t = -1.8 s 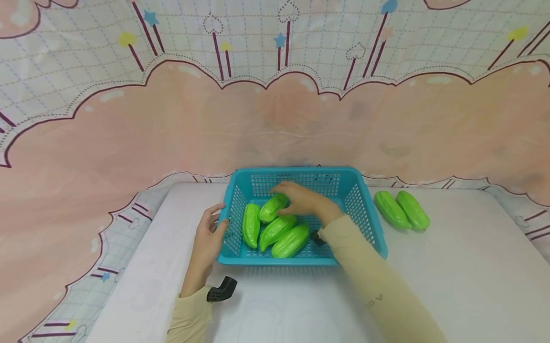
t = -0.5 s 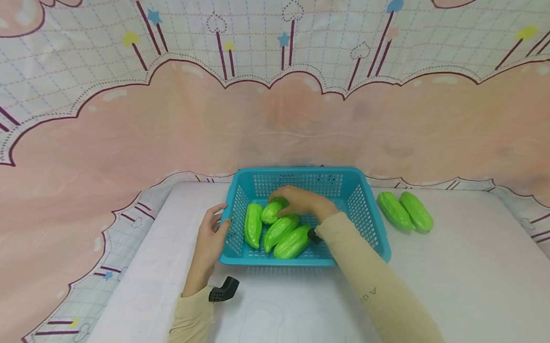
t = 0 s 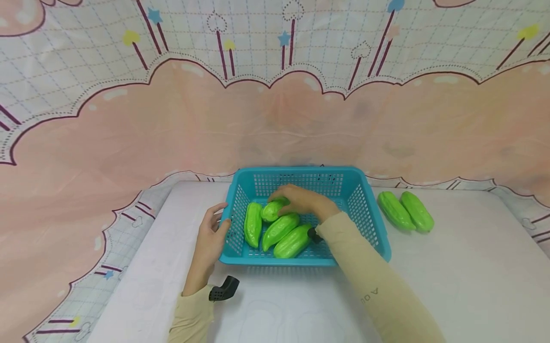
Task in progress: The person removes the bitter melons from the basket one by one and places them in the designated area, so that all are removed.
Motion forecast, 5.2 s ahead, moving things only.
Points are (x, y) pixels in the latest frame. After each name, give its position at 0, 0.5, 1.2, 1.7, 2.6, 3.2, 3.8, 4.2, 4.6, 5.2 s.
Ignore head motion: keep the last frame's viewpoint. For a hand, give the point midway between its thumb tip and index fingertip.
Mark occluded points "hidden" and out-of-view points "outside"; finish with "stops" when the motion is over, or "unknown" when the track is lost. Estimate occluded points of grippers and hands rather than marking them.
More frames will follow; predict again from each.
green bitter melon: (274, 209) (271, 203) (273, 202) (279, 202) (296, 202) (307, 198) (323, 195) (332, 194) (341, 194) (355, 195)
right hand: (266, 208) (264, 202) (267, 202) (273, 201) (292, 201) (305, 199) (321, 195) (330, 195) (338, 195) (352, 196)

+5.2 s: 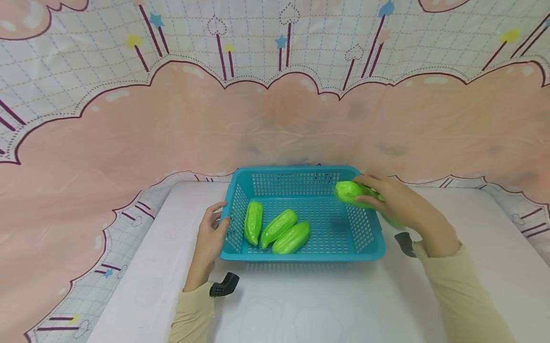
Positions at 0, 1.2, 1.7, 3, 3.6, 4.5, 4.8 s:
green bitter melon: (351, 192) (378, 196) (398, 192) (430, 196) (433, 201) (430, 207) (427, 206)
right hand: (348, 193) (375, 195) (395, 190) (425, 185) (429, 190) (427, 196) (425, 197)

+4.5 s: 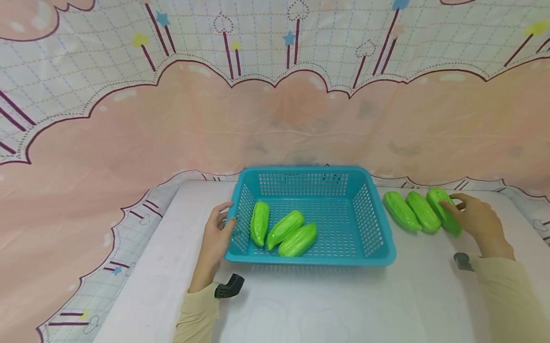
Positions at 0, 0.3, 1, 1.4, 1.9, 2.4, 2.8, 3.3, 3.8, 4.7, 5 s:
right hand: (441, 199) (439, 200) (438, 198) (426, 189) (409, 184) (387, 181) (369, 181) (350, 183) (332, 186) (312, 194) (309, 196)

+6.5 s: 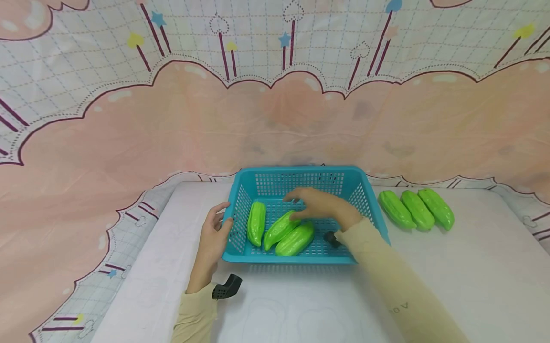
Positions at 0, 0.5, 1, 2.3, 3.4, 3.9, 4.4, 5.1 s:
green bitter melon: (281, 228) (281, 228) (281, 227) (281, 225) (294, 215) (304, 211) (317, 208) (335, 207)
right hand: (280, 210) (282, 216) (281, 219) (282, 218) (301, 211) (311, 209) (324, 208) (342, 208)

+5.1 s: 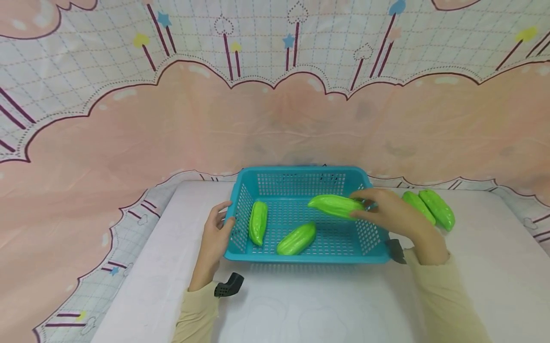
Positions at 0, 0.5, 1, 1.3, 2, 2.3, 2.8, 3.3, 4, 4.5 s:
green bitter melon: (337, 207) (349, 204) (359, 204) (366, 203) (387, 209) (395, 213) (405, 221) (410, 231) (411, 247) (412, 247)
right hand: (343, 208) (355, 208) (365, 210) (372, 210) (393, 217) (400, 220) (411, 229) (415, 238) (415, 255) (416, 257)

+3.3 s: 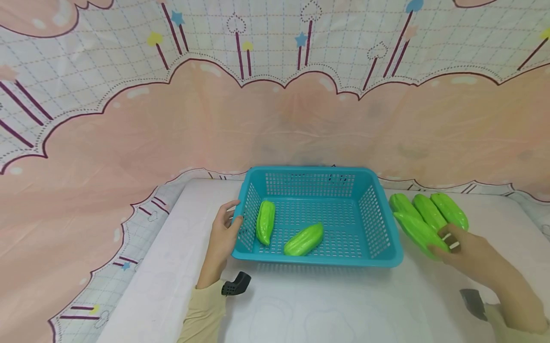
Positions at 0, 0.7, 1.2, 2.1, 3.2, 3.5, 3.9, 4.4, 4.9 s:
green bitter melon: (423, 235) (423, 251) stops
right hand: (427, 242) (426, 260) (427, 262) (431, 253) (421, 230) (408, 222) (393, 212) (377, 209) (360, 205)

